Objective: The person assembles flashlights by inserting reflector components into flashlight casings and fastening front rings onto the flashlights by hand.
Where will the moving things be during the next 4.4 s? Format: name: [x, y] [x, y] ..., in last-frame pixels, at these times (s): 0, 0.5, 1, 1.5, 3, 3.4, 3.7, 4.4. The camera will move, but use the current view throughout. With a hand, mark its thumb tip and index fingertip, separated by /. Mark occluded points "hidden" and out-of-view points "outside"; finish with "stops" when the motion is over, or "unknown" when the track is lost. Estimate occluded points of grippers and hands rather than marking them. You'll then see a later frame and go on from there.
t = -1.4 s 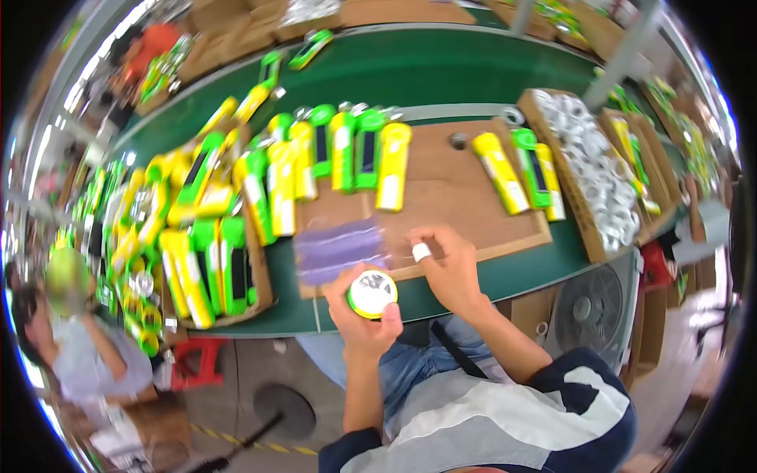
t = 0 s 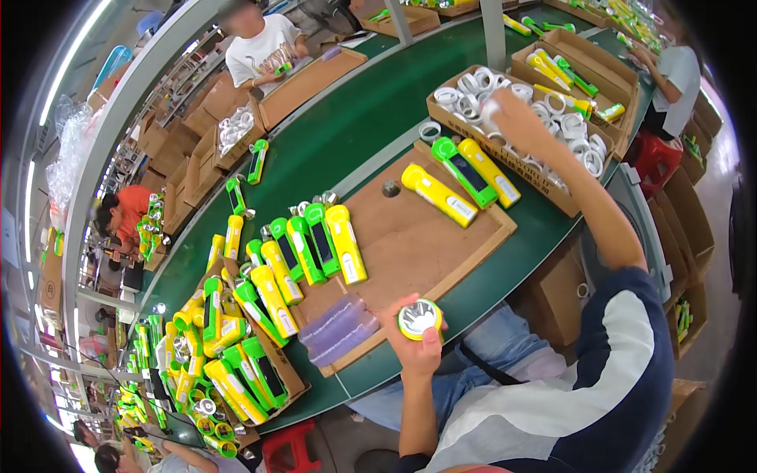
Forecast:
green and yellow flashlight: [420, 320] [431, 337] [380, 365] [366, 319] [340, 319] [341, 296] [344, 304] [417, 340]
white plastic front ring: [490, 115] [414, 306] hidden hidden [314, 288] [330, 270] [333, 283] hidden
left hand: [433, 331]/[410, 296] [416, 319]/[428, 289] [368, 360]/[393, 314] [401, 315]/[361, 302] [348, 341]/[361, 304] [368, 294]/[349, 287] [379, 302]/[363, 293] [427, 308]/[401, 278]
right hand: [489, 118]/[488, 110] [419, 333]/[392, 312] [364, 358]/[327, 357] [335, 314]/[313, 301] [314, 256]/[301, 294] [314, 262]/[295, 274] [323, 266]/[298, 282] [390, 323]/[375, 332]

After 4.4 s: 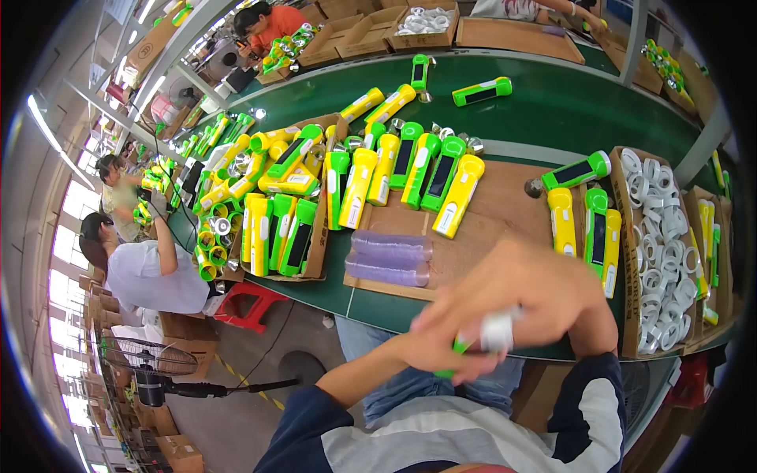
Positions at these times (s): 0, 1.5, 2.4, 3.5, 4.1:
green and yellow flashlight: [461, 345] [460, 321] [419, 252] [193, 154] [302, 118]
white plastic front ring: hidden [497, 273] [438, 218] [182, 118] [335, 58]
left hand: [486, 320]/[491, 277] [470, 352]/[480, 337] [425, 299]/[403, 250] [185, 176]/[206, 155] [296, 168]/[257, 129]
right hand: [471, 326]/[447, 317] [477, 363]/[405, 308] [443, 269]/[416, 208] [492, 179]/[478, 141] [507, 214]/[485, 160]

